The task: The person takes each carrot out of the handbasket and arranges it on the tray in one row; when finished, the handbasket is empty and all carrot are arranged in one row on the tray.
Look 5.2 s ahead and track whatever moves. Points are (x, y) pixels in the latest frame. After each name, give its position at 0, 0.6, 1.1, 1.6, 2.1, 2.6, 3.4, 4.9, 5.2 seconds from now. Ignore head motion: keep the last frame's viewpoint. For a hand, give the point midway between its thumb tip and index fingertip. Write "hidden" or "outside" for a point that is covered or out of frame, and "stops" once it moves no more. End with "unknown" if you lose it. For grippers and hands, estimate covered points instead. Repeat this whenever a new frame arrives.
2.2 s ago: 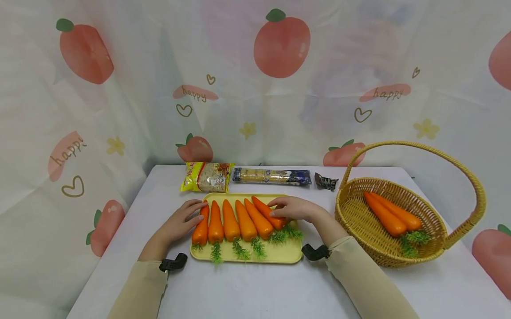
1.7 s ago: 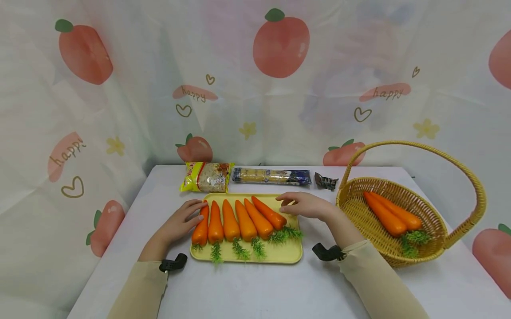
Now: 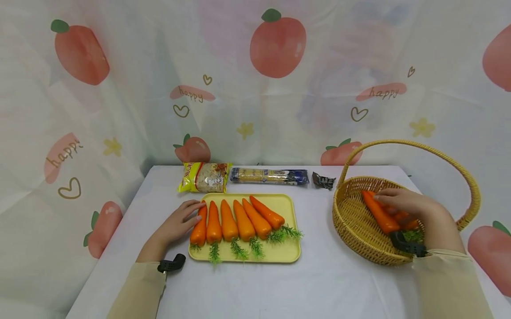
orange carrot with green leaves: (382, 214) (370, 215) (369, 215) (369, 215) (369, 215) (370, 211) (368, 195) (330, 200) (315, 199)
right hand: (383, 197) (375, 204) (373, 206) (373, 208) (372, 207) (373, 202) (373, 185) (334, 189) (320, 189)

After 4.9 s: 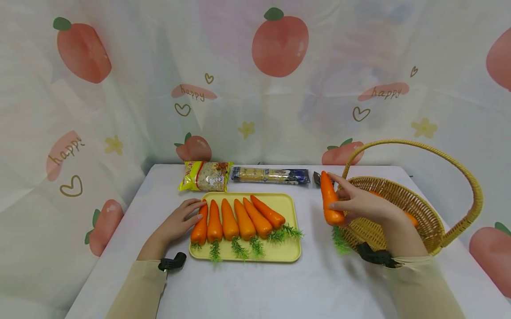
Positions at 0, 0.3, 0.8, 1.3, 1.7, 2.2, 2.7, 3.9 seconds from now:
orange carrot with green leaves: (331, 200) (316, 199) (295, 201) (288, 202) (282, 206) stops
right hand: (336, 189) (321, 189) (301, 193) (293, 197) (290, 201) (290, 203) (290, 205) (330, 190)

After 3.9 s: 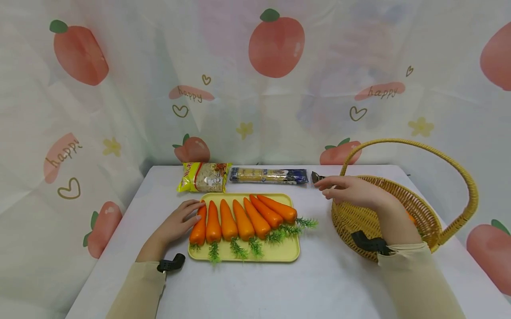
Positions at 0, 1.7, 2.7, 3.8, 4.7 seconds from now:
orange carrot with green leaves: (410, 218) (387, 210) (380, 214) (371, 194) (351, 204)
right hand: (327, 190) (391, 202) (380, 202) (379, 177) (356, 184)

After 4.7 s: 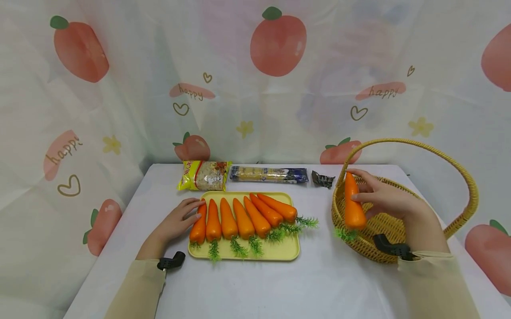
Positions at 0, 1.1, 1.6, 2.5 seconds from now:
orange carrot with green leaves: (353, 203) (282, 203) (263, 208) (252, 214)
right hand: (356, 183) (285, 183) (265, 191) (255, 201)

